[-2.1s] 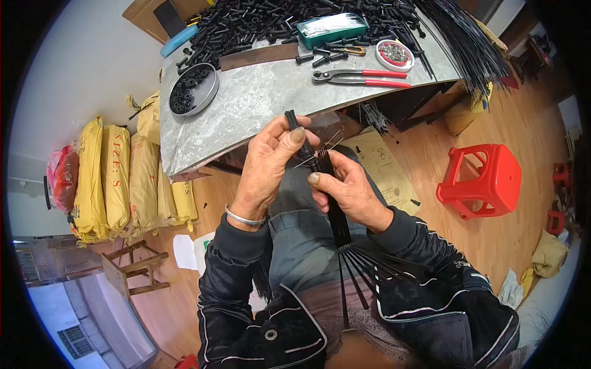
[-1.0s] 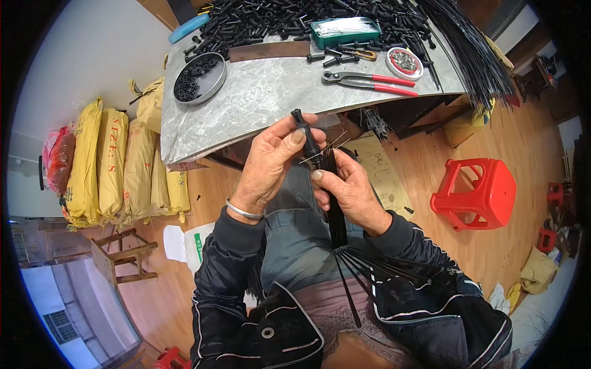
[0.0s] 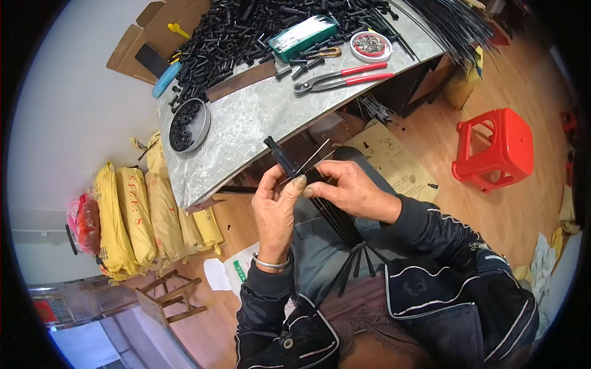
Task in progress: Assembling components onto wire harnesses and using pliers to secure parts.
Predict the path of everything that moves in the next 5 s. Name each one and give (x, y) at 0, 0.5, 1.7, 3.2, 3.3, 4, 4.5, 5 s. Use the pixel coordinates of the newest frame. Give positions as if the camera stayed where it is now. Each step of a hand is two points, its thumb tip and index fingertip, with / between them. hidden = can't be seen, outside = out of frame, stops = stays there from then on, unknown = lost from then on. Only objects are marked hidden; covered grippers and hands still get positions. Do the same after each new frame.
bundle of black umbrella ribs with tie wire: (340, 221) (341, 217) (313, 190) (317, 199) (315, 199) (315, 198) (311, 191) (310, 193)
black plastic runner tube: (281, 157) (287, 157) (289, 134) (289, 148) (289, 147) (288, 149) (286, 145) (284, 147)
left hand: (302, 178)/(294, 162) (299, 182)/(291, 160) (306, 156)/(292, 141) (308, 170)/(297, 151) (308, 169)/(294, 147) (289, 166)/(294, 153) (294, 160)/(299, 151) (286, 164)/(301, 154)
right hand: (308, 183)/(309, 178) (314, 186)/(314, 193) (304, 169)/(302, 149) (310, 181)/(321, 186) (310, 183)/(322, 186) (309, 187)/(314, 170) (310, 174)/(318, 174) (305, 177)/(308, 157)

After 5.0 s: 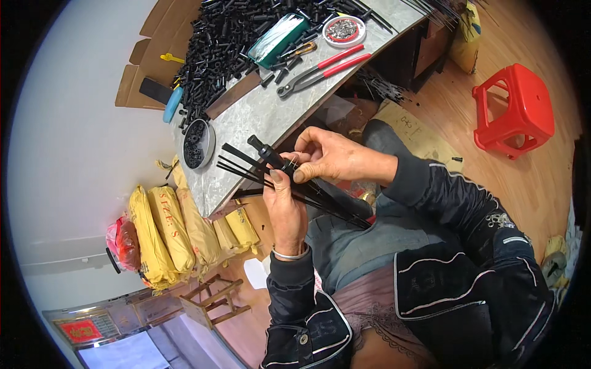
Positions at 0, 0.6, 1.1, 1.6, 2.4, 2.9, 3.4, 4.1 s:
bundle of black umbrella ribs with tie wire: (303, 191) (302, 189) (306, 194) (292, 195) (292, 197) (289, 197) (287, 201) (285, 207)
black plastic runner tube: (269, 154) (264, 155) (268, 157) (255, 164) (259, 158) (259, 169) (268, 175) (259, 178)
red-handled pliers: (319, 71) (319, 71) (319, 71) (309, 76) (335, 150) (341, 167) (355, 195) (355, 189)
left hand: (272, 169)/(289, 156) (272, 170)/(290, 158) (272, 176)/(288, 157) (262, 179)/(287, 172) (267, 175)/(290, 166) (255, 187)/(295, 171) (269, 196)/(299, 177) (262, 198)/(295, 183)
right hand: (295, 178)/(299, 157) (310, 162)/(313, 168) (308, 128)/(314, 125) (318, 87)/(320, 77) (359, 145)/(346, 138) (362, 179)/(354, 163) (366, 202)/(371, 203) (384, 214)/(380, 194)

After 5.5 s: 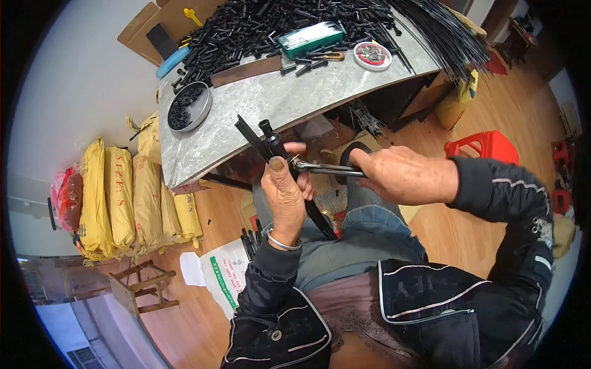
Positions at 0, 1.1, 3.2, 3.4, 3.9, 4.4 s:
black plastic runner tube: (273, 141) (270, 137) (273, 150) (264, 154) (271, 146) (274, 145)
red-handled pliers: (344, 171) (341, 175) (351, 182) (350, 187) (349, 178) (348, 189)
left hand: (271, 159)/(301, 156) (287, 144)/(291, 157) (288, 167)/(302, 163) (268, 173)/(292, 166) (268, 164)/(299, 161) (266, 158)/(304, 164)
right hand: (367, 183)/(368, 166) (354, 190)/(356, 173) (384, 207)/(375, 192) (378, 194)/(368, 195) (366, 199)/(355, 179) (356, 208)/(341, 210)

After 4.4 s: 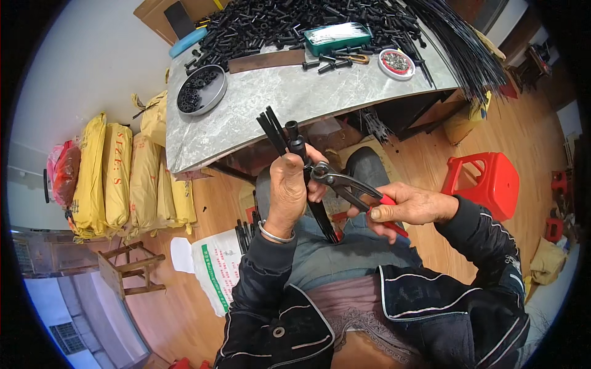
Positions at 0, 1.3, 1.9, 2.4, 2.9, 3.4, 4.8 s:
bundle of black umbrella ribs with tie wire: (301, 180) (310, 164) (311, 172) (297, 183) (294, 184) (298, 184) (303, 179)
black plastic runner tube: (295, 142) (298, 122) (296, 129) (278, 137) (281, 139) (287, 137) (299, 134)
red-handled pliers: (362, 196) (384, 55) (397, 44) (327, 128) (324, 135) (331, 153) (376, 190)
left hand: (287, 154)/(322, 165) (293, 126)/(318, 142) (294, 136)/(320, 147) (279, 148)/(303, 139) (280, 151)/(307, 141) (286, 151)/(311, 144) (279, 138)/(324, 158)
right hand: (369, 216)/(351, 215) (395, 61)/(393, 58) (397, 50)/(404, 52) (315, 152)/(308, 158) (308, 152)/(305, 162) (315, 155)/(314, 157) (366, 199)/(366, 210)

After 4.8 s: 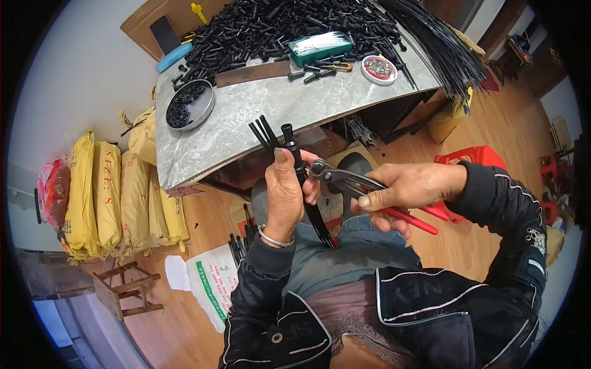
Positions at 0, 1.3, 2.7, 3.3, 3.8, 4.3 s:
bundle of black umbrella ribs with tie wire: (297, 187) (236, 162) (324, 196) (319, 194) (307, 183) (300, 179)
black plastic runner tube: (291, 144) (143, 142) hidden hidden hidden hidden
red-handled pliers: (369, 192) (314, 98) stops
left hand: (272, 148)/(316, 165) (124, 154)/(171, 139) (308, 158)/(303, 167) (301, 141)/(302, 156) (205, 101)/(200, 98) (215, 101)/(211, 95)
right hand: (360, 201)/(361, 212) (338, 181)/(329, 174) (309, 180)/(318, 171) (309, 167)/(315, 165) (301, 172)/(299, 171) (291, 165)/(293, 166)

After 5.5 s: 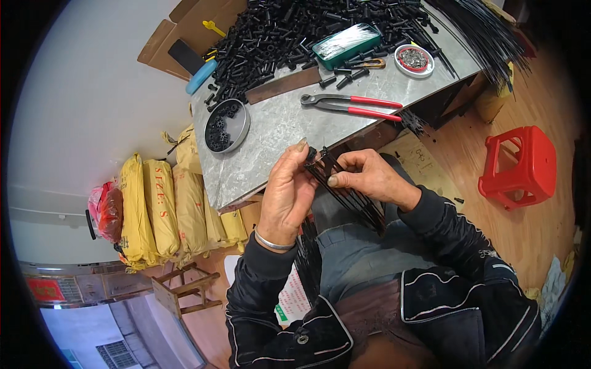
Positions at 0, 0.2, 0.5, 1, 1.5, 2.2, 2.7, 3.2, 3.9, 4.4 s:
bundle of black umbrella ribs with tie wire: (349, 194) (350, 193) (349, 193) (351, 196) (353, 198) (361, 200) (361, 199) (361, 199) (374, 222) (372, 238)
small black notched ring: (310, 155) (314, 154) (313, 154) (315, 153) (314, 154) (320, 158) (322, 156) (319, 150) (351, 213) (362, 245)
left hand: (299, 146)/(305, 146) (304, 146)/(307, 147) (302, 146)/(310, 145) (309, 152)/(313, 148) (320, 162)/(312, 145) (320, 166)/(318, 148) (322, 161)/(318, 145) (321, 154)/(313, 141) (356, 242)/(358, 205) (353, 272)/(374, 236)
right hand: (331, 183)/(335, 182) (330, 182)/(336, 183) (329, 182)/(336, 184) (331, 178)/(337, 179) (335, 173)/(340, 176) (337, 183)/(346, 183) (336, 175)/(346, 178) (334, 172)/(344, 176) (360, 225)/(352, 220) (376, 250)/(366, 243)

